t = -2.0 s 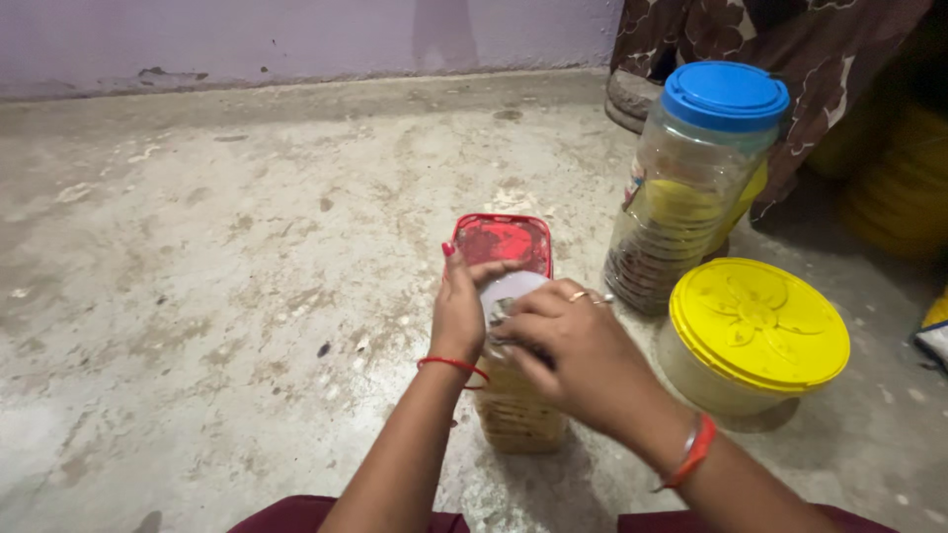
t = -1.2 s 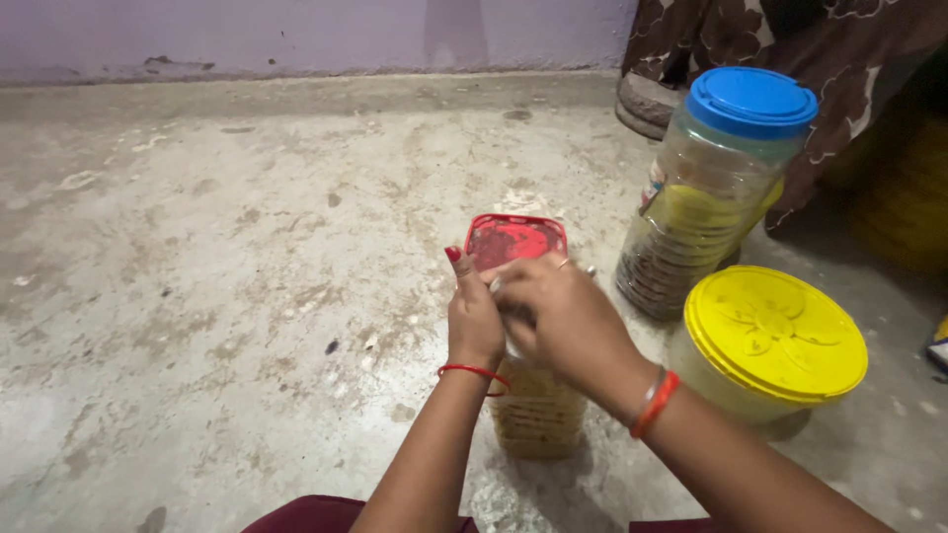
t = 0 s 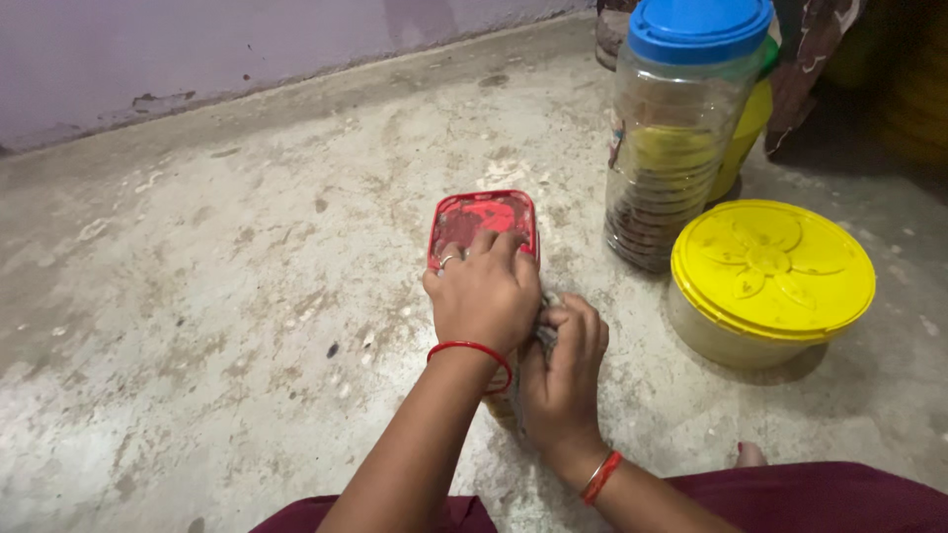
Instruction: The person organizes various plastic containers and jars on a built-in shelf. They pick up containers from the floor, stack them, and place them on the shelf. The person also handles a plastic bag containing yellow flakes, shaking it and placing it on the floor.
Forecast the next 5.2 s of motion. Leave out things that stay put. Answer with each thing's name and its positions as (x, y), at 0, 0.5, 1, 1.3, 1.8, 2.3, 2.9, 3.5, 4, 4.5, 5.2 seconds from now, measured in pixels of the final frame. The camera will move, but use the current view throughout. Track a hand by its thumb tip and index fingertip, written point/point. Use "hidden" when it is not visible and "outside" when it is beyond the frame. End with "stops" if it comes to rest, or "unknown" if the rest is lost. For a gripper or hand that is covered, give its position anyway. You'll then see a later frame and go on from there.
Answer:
clear jar of yellow flakes with white lid: (507, 370) (536, 368) (527, 369) (514, 369) (517, 377) (521, 377) (519, 383) (510, 373) (494, 372) (416, 398) (437, 405)
grey and blue checkered cloth: (542, 329) (584, 359) (577, 393) (549, 391) (575, 391) (596, 387) (587, 397) (581, 397) (576, 433) (431, 327) (526, 425)
left hand: (521, 257)/(513, 242) (543, 280)/(528, 234) (492, 245)/(479, 252) (524, 258)/(508, 260) (535, 256)/(510, 271) (547, 272)/(523, 283) (464, 258)/(469, 266) (500, 246)/(497, 283) (480, 250)/(475, 277) (392, 309)/(389, 318) (329, 333)/(352, 354)
right hand: (532, 340)/(543, 319) (533, 245)/(526, 238) (588, 280)/(589, 278) (577, 284)/(577, 283) (560, 263)/(548, 259) (545, 250)/(527, 251) (569, 286)/(562, 294) (541, 273)/(529, 276) (526, 302)/(518, 290) (436, 321)/(443, 303) (550, 344)/(560, 338)

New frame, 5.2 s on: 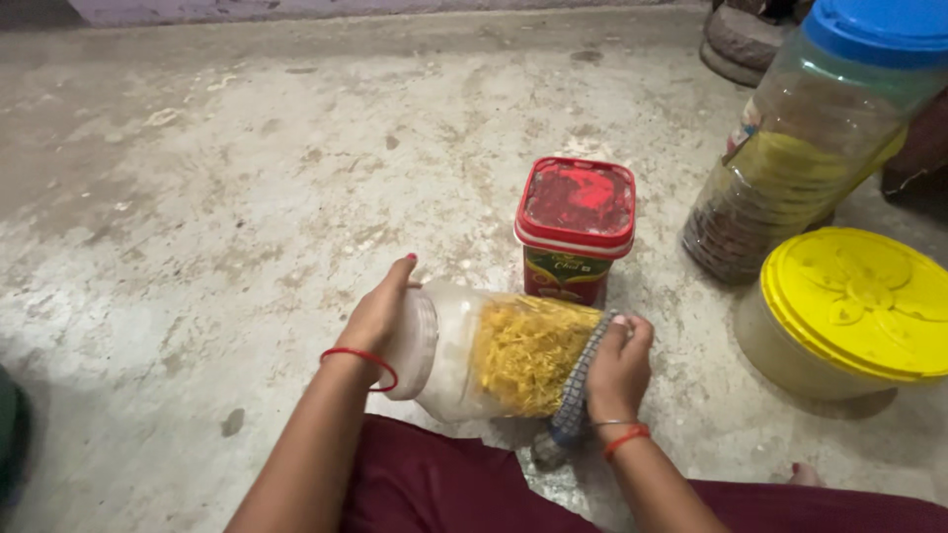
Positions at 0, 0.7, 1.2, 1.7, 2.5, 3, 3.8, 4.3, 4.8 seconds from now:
clear jar of yellow flakes with white lid: (493, 352) (522, 348) (533, 344) (541, 349) (545, 345) (545, 343) (557, 355) (557, 352) (555, 347)
grey and blue checkered cloth: (572, 392) (620, 336) (624, 376) (602, 363) (622, 357) (559, 346) (646, 377) (646, 378) (609, 360)
left hand: (405, 258)/(416, 286) (465, 280)/(491, 275) (462, 265)/(452, 223) (468, 267)/(463, 229) (476, 258)/(470, 221) (482, 249)/(461, 187) (479, 271)/(466, 218) (474, 265)/(462, 212) (487, 250)/(475, 200)
right hand: (615, 319)/(623, 316) (526, 273)/(530, 269) (617, 283)/(624, 281) (591, 276)/(592, 273) (633, 283)/(634, 285) (554, 264)/(548, 269) (664, 301)/(666, 306) (663, 298)/(666, 302) (607, 282)/(603, 282)

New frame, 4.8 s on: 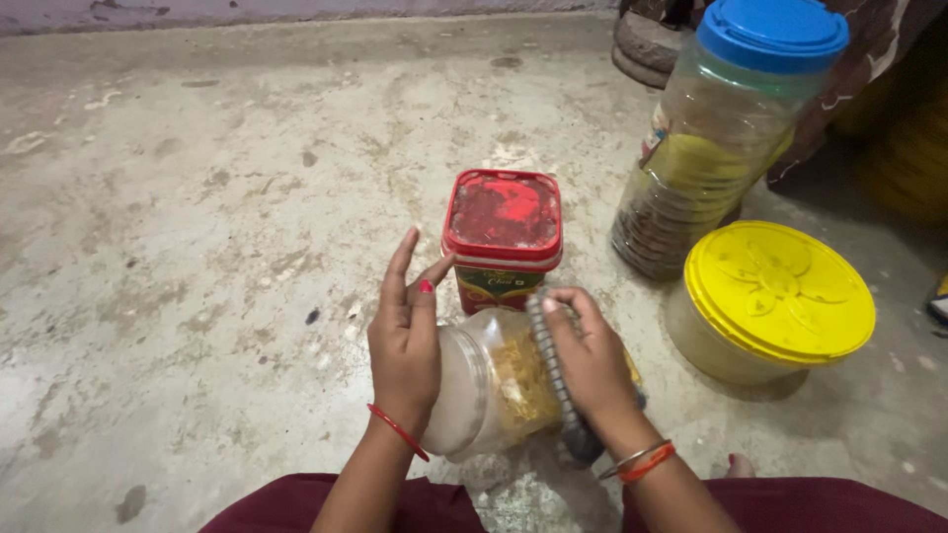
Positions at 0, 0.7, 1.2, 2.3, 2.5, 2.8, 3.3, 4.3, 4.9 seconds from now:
clear jar of yellow flakes with white lid: (507, 381) (543, 395) (520, 390) (528, 356) (523, 360) (526, 362) (558, 379) (497, 360) (541, 372)
grey and blue checkered cloth: (560, 385) (613, 422) (602, 421) (589, 426) (622, 382) (582, 407) (618, 433) (578, 402) (619, 387)
left hand: (427, 286)/(410, 234) (494, 325)/(537, 297) (438, 306)/(445, 290) (485, 311)/(508, 240) (493, 315)/(520, 242) (497, 318)/(519, 240) (547, 333)/(504, 261) (476, 314)/(426, 257) (554, 356)/(487, 237)
right hand: (551, 306)/(547, 305) (584, 303)/(588, 299) (636, 344)/(637, 348) (583, 316)/(586, 312) (527, 302)/(526, 289) (548, 296)/(546, 304) (628, 323)/(621, 332) (562, 328)/(573, 322) (611, 305)/(626, 303)

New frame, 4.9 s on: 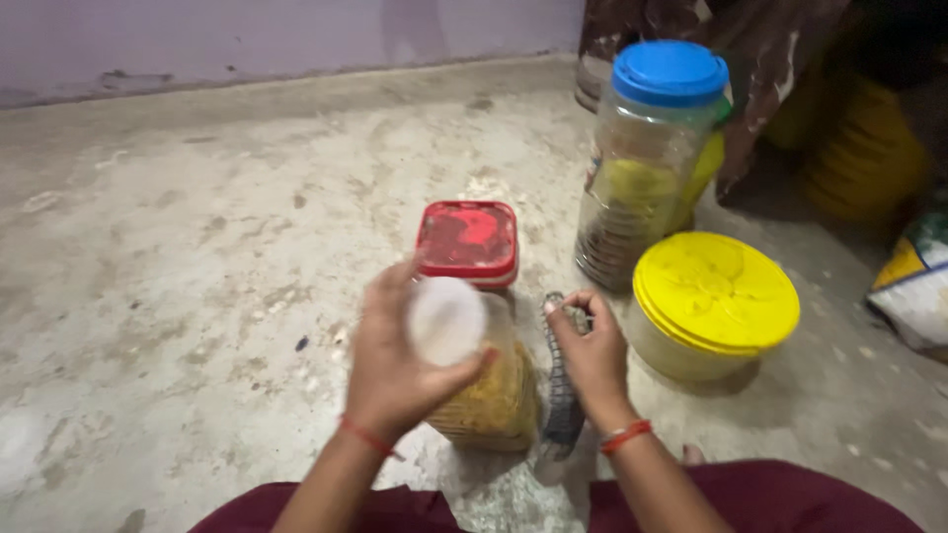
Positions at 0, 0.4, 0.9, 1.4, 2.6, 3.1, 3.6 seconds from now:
clear jar of yellow flakes with white lid: (474, 370) (451, 365) (432, 359) (427, 369) (451, 363) (466, 355) (461, 323)
grey and blue checkered cloth: (561, 385) (459, 271) (512, 356) (403, 330) (497, 309) (534, 387) (551, 405)
left hand: (487, 355)/(421, 255) (478, 373)/(382, 237) (461, 368)/(385, 252) (460, 367)/(374, 250) (461, 387)/(411, 275) (474, 405)/(391, 294) (456, 359)/(363, 268)
right hand: (553, 310)/(568, 308) (440, 270)/(451, 258) (454, 304)/(456, 291) (402, 334)/(403, 321) (492, 382)/(465, 368) (538, 350)/(540, 314) (506, 376)/(517, 278)

